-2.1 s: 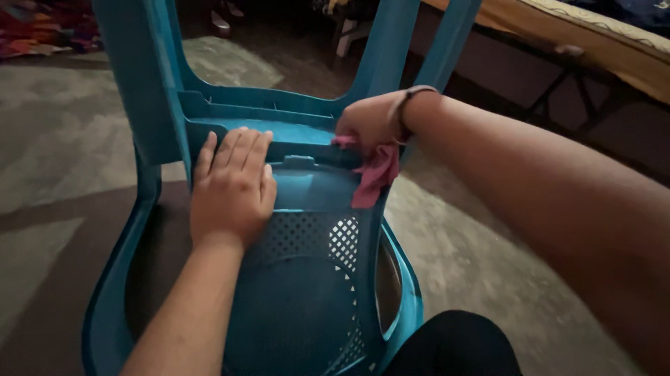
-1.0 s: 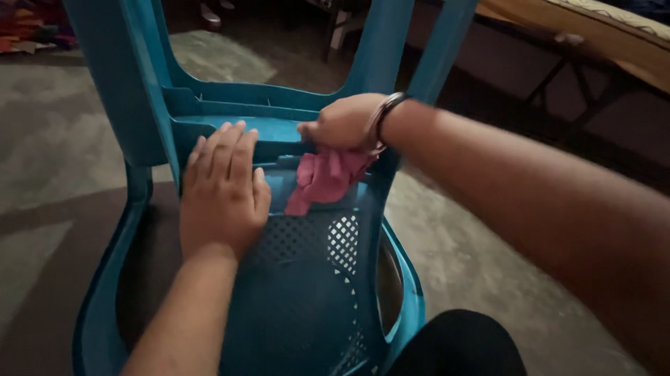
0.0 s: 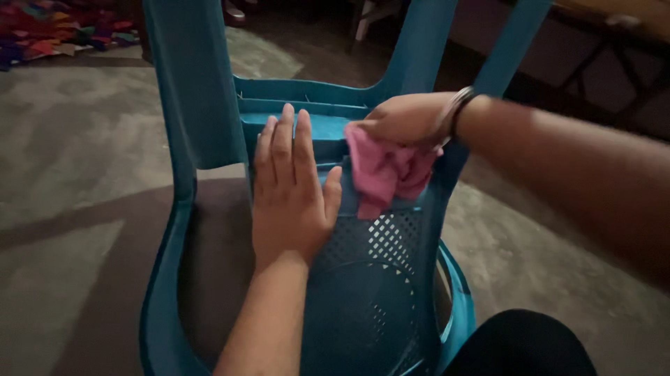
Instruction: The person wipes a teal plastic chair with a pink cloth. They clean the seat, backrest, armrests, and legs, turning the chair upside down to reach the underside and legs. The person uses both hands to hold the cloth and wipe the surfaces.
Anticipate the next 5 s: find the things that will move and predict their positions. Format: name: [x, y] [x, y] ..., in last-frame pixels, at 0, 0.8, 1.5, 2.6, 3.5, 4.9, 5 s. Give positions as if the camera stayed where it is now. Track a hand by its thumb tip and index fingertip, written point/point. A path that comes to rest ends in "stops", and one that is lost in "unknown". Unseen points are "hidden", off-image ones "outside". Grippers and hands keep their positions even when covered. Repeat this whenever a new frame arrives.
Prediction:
pink cloth: [385, 169] [393, 177] [232, 157] [257, 175] [408, 198] [328, 217] [321, 215]
left hand: [335, 170]/[300, 116] [323, 189]/[299, 137] [247, 220]/[245, 217] [249, 226]/[241, 228] [251, 225]/[251, 236] [247, 220]/[250, 235] [246, 221]/[251, 236]
right hand: [346, 125]/[364, 142] [383, 196]/[373, 159] [252, 184]/[231, 142] [262, 180]/[255, 161] [414, 178]/[409, 158] [335, 168]/[324, 146] [327, 165]/[316, 146]

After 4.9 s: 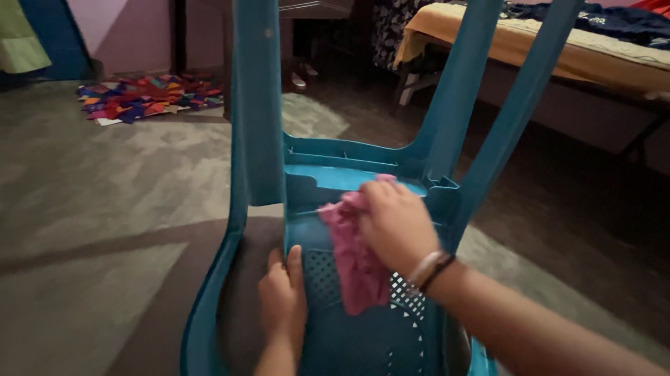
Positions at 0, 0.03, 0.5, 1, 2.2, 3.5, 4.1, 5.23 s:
pink cloth: [356, 249] [351, 247] [325, 258] [343, 191] [341, 200] [351, 224] [315, 177] [357, 194]
left hand: [294, 247]/[294, 262] [293, 248]/[294, 263] [293, 253]/[289, 262] [290, 252]/[286, 261] [285, 254]/[275, 259] [290, 220]/[281, 231] [284, 221]/[279, 230] [279, 215]/[273, 221]
right hand: [364, 211]/[357, 195] [358, 209]/[351, 195] [330, 237]/[324, 205] [346, 200]/[362, 187] [343, 187]/[332, 170] [332, 220]/[329, 214] [314, 182]/[311, 182] [345, 188]/[335, 197]

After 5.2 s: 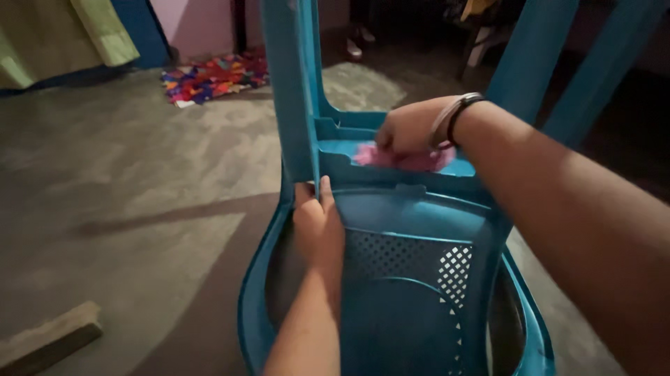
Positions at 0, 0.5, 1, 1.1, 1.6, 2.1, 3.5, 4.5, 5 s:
pink cloth: [403, 158] [195, 158] [275, 171] [303, 138] outside outside outside outside [295, 67]
left hand: [322, 177]/[318, 183] [333, 186]/[324, 193] [347, 186]/[327, 174] [351, 187]/[337, 177] outside outside outside outside [328, 80]/[317, 54]
right hand: [390, 150]/[379, 161] [236, 162]/[222, 155] [283, 76]/[288, 60] [306, 28]/[318, 11] outside [358, 12]/[313, 22] [318, 136]/[310, 144] [315, 128]/[301, 135] [365, 84]/[311, 101]

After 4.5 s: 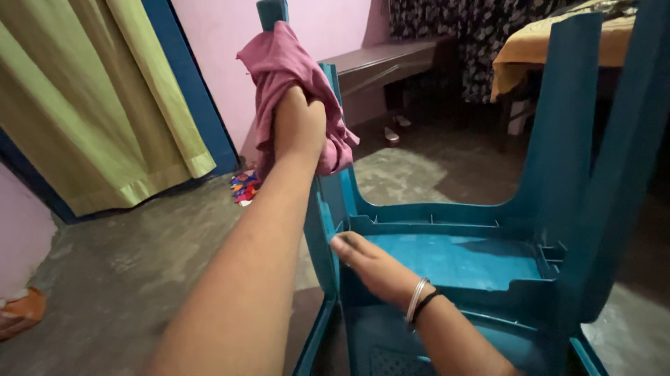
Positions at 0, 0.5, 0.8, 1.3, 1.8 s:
pink cloth: [293, 94] [317, 190] [335, 240] [354, 274] [356, 293]
left hand: [316, 102]/[308, 83] [344, 197]/[335, 176] [356, 247]/[343, 224] [363, 294]/[363, 276] [355, 319]/[356, 313]
right hand: [335, 241]/[327, 243] [375, 199]/[332, 214] [386, 189]/[342, 212] [371, 193]/[346, 219] [367, 190]/[342, 217]

